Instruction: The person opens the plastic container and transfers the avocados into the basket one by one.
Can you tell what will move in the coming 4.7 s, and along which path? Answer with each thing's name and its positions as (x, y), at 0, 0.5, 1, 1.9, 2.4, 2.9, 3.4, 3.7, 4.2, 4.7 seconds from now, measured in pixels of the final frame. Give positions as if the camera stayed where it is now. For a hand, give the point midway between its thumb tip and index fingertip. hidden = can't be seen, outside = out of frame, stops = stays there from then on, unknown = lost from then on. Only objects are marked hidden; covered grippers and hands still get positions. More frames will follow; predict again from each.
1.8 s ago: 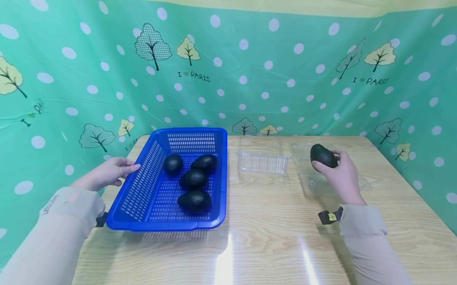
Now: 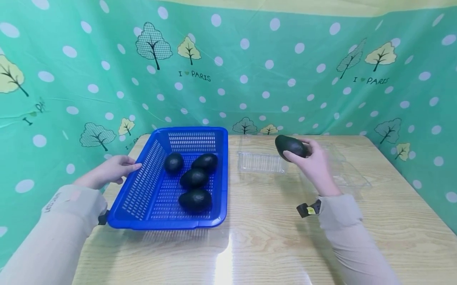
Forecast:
dark green avocado: (291, 148) (278, 144) (264, 140) (231, 138) (209, 138) (193, 140) (177, 148) (173, 153) (168, 163) (167, 171)
right hand: (290, 144) (278, 141) (264, 137) (228, 135) (207, 134) (189, 136) (172, 144) (167, 151) (162, 162) (160, 171)

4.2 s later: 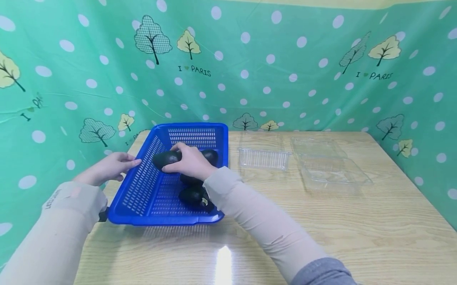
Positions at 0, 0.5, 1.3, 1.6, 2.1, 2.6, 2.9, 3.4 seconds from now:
dark green avocado: (168, 160) (167, 168) (167, 181) (168, 184) (170, 187) (170, 188) stops
right hand: (162, 159) (160, 168) (158, 182) (159, 183) (161, 187) (162, 187) (162, 187) (157, 176)

